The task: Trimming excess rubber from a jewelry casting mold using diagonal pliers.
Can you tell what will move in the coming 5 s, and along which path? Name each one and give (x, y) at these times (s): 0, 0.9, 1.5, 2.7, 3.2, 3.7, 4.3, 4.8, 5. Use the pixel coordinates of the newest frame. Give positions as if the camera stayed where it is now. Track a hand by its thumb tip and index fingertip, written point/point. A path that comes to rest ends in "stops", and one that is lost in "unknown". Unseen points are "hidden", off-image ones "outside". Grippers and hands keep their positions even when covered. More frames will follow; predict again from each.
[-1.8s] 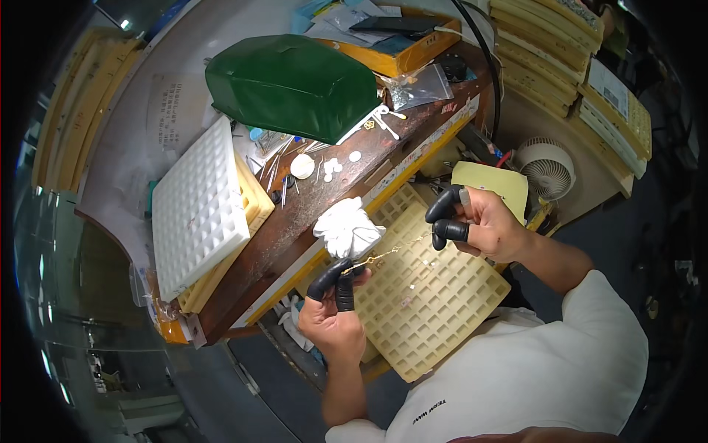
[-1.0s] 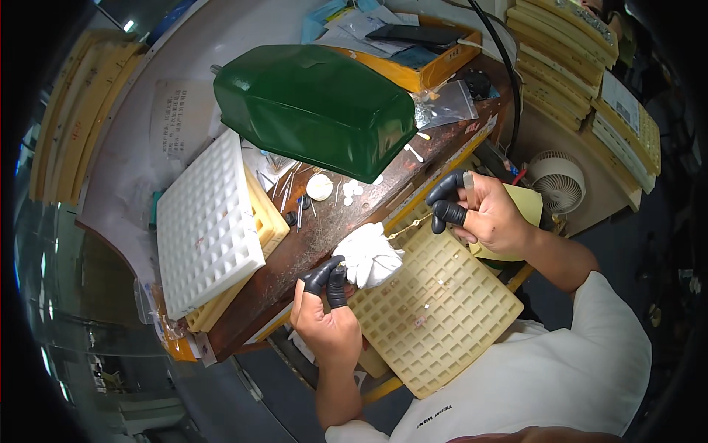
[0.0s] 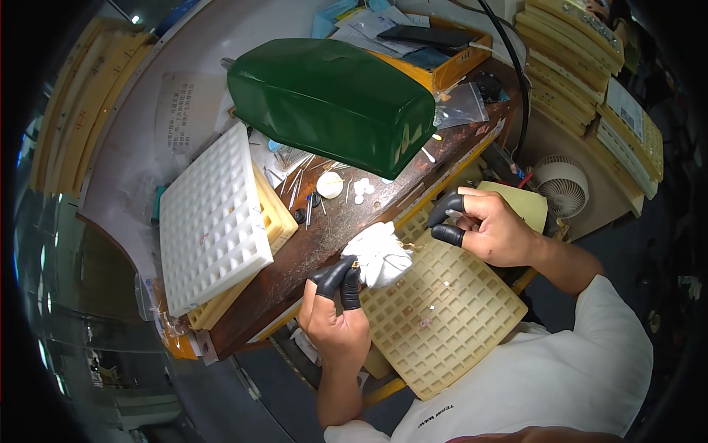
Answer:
thin gold chain bracelet: (398, 247) (368, 267) (367, 264) (369, 270) stops
steel tweezers: (459, 216) (406, 257) (408, 261) (408, 263) (407, 259) stops
left hand: (350, 275)/(348, 265) (359, 278)/(352, 267) (363, 280)/(354, 270) stops
right hand: (445, 233)/(442, 227) (396, 267)/(385, 259) (399, 268)/(386, 254) (400, 267)/(389, 260) (396, 269)/(388, 259) (400, 267)/(389, 259) (397, 269)/(388, 259) (401, 268)/(387, 253) (401, 268)/(388, 253)

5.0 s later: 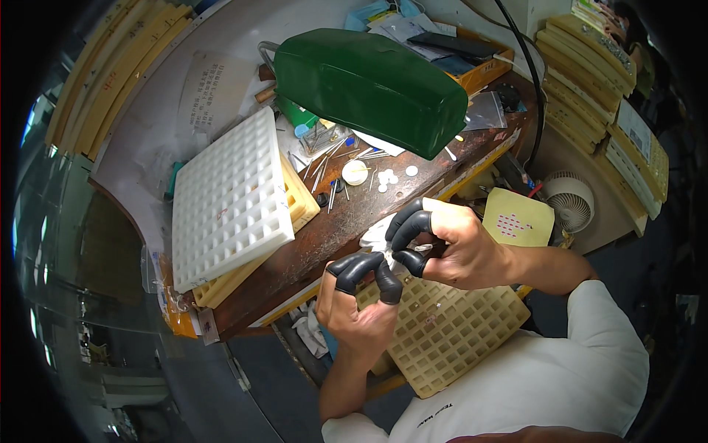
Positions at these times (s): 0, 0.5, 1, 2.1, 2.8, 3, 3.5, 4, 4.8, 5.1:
thin gold chain bracelet: (388, 256) (398, 268) (410, 263) (409, 264) (409, 261) (407, 261) (409, 259) (411, 261) (412, 272) (421, 317)
steel tweezers: (424, 247) (432, 260) (436, 230) (436, 228) (437, 224) (437, 224) (440, 225) (445, 228) (446, 241) (452, 308)
left hand: (380, 267)/(374, 260) (391, 277)/(382, 269) (398, 274)/(395, 259) (398, 276)/(395, 261) (401, 276)/(397, 256) (398, 277)/(392, 253) (403, 277)/(400, 257) (406, 280)/(400, 262) (405, 288)/(401, 274) (395, 322)/(394, 315)
right hand: (415, 259)/(405, 243) (418, 275)/(407, 259) (425, 267)/(426, 264) (431, 262)/(426, 267) (428, 258)/(423, 265) (428, 259)/(423, 266) (437, 260)/(418, 264) (427, 261)/(428, 267) (429, 277)/(428, 279) (444, 329)/(440, 312)

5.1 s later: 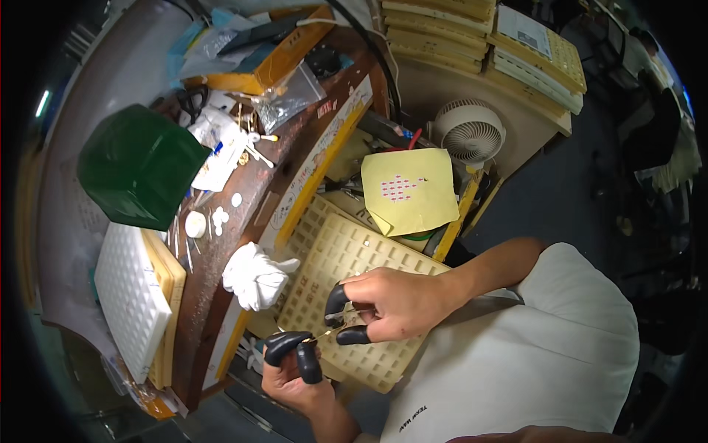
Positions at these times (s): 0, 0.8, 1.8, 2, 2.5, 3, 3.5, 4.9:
thin gold chain bracelet: (324, 333) (345, 371) (341, 363) (344, 361) (362, 348) (364, 342) (365, 339) hidden
steel tweezers: (352, 313) (412, 230) (391, 267) (390, 268) (388, 316) (402, 322) (397, 320) (420, 323)
left hand: (303, 346)/(299, 341) (340, 375)/(334, 370) (339, 369)/(331, 366) (341, 368)/(334, 365) (359, 354)/(353, 351) (362, 349)/(357, 347) (365, 347)/(357, 345) unknown
right hand: (351, 339)/(341, 321) (436, 240)/(426, 236) (407, 248)/(388, 260) (395, 271)/(385, 265) (386, 329)/(371, 318) (385, 344)/(375, 333) (384, 342)/(371, 332) (416, 330)/(387, 334)

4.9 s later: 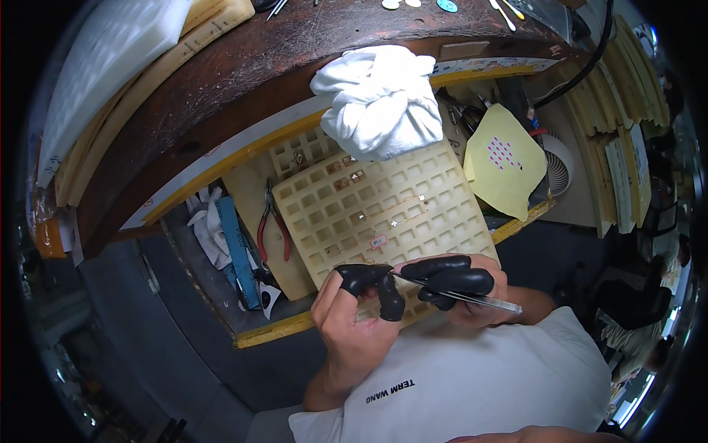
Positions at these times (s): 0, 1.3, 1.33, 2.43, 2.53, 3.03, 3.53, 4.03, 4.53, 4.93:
thin gold chain bracelet: hidden (401, 258) (401, 258) (399, 258) (400, 258) (400, 261) (396, 261) (377, 258) (352, 263) (318, 128)
steel tweezers: (459, 293) (461, 233) (461, 233) (465, 246) (462, 235) (455, 230) (471, 230) (527, 222) (492, 193) hidden
right hand: (439, 297)/(423, 285) (444, 245)/(442, 229) (444, 245)/(442, 230) (436, 259)/(440, 242) (441, 248)/(440, 233) (444, 239)/(435, 231) (462, 241)/(455, 230) (514, 236)/(513, 218) (503, 213)/(506, 209) (514, 182)/(520, 170)

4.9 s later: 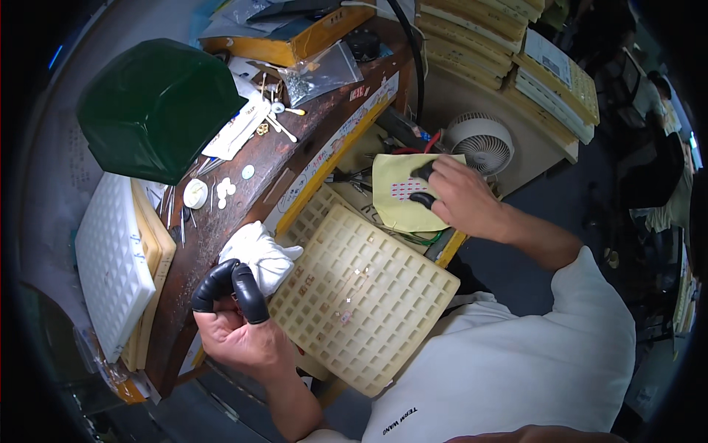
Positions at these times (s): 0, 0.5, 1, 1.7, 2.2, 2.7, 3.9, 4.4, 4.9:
thin gold chain bracelet: (236, 293) (241, 288) (242, 289) (246, 286) (243, 288) (242, 287) (254, 288) stops
yellow paper sheet with pink dots: (412, 193) (412, 233) (421, 216) (421, 216) (419, 174) (392, 152) stops
green-handled scissors: (424, 237) (424, 237) (424, 237) (424, 237) (424, 237) (424, 237) (311, 252) (300, 255) (301, 256)
left hand: (244, 277)/(227, 269) (248, 268)/(234, 263) (248, 269)/(235, 265) (251, 266)/(238, 262) (245, 270)/(235, 265) (244, 267)/(233, 266) (260, 267)/(247, 264) (265, 268)/(248, 265) (267, 270)/(250, 266)
right hand: (436, 201)/(435, 188) (444, 233)/(449, 228) (433, 194)/(432, 185) (413, 164)/(412, 155) (418, 161)/(425, 155) (437, 195)/(440, 185) (336, 268)/(341, 237) (325, 266)/(335, 242) (327, 268)/(337, 245)

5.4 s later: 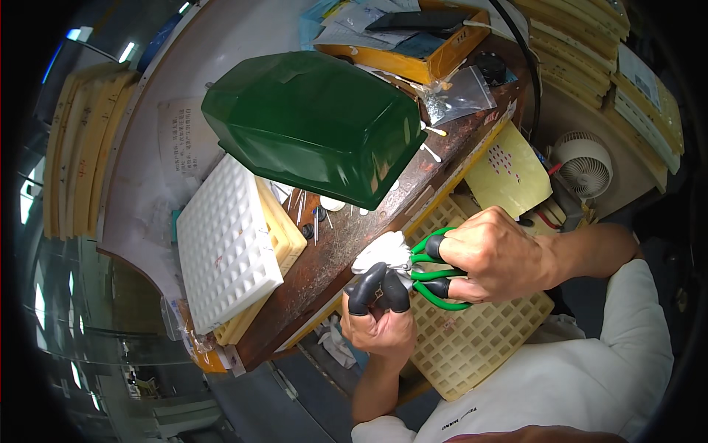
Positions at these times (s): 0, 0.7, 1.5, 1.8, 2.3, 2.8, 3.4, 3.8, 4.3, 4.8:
thin gold chain bracelet: (378, 292) (380, 293) (382, 292) (377, 292) (413, 284) (432, 289) (448, 290) (466, 302) (481, 330) (451, 343)
green-handled scissors: (428, 267) (429, 268) (430, 268) (439, 258) (442, 241) (457, 261) (470, 268) (495, 290) (499, 324) (525, 286)
left hand: (390, 276)/(376, 269) (390, 276)/(379, 268) (392, 275)/(380, 268) (390, 276)/(377, 270) (413, 290)/(403, 283) (425, 297)/(418, 283) (438, 303)/(437, 289) (470, 305)/(471, 295) (479, 335)/(478, 328) (458, 340)/(453, 333)
right hand: (442, 283)/(458, 261) (441, 286)/(457, 263) (451, 280)/(464, 265) (458, 270)/(452, 249) (430, 282)/(427, 255) (447, 289)/(442, 256) (465, 290)/(454, 267) (500, 300)/(492, 290) (505, 330)/(499, 317) (510, 311)/(509, 291)

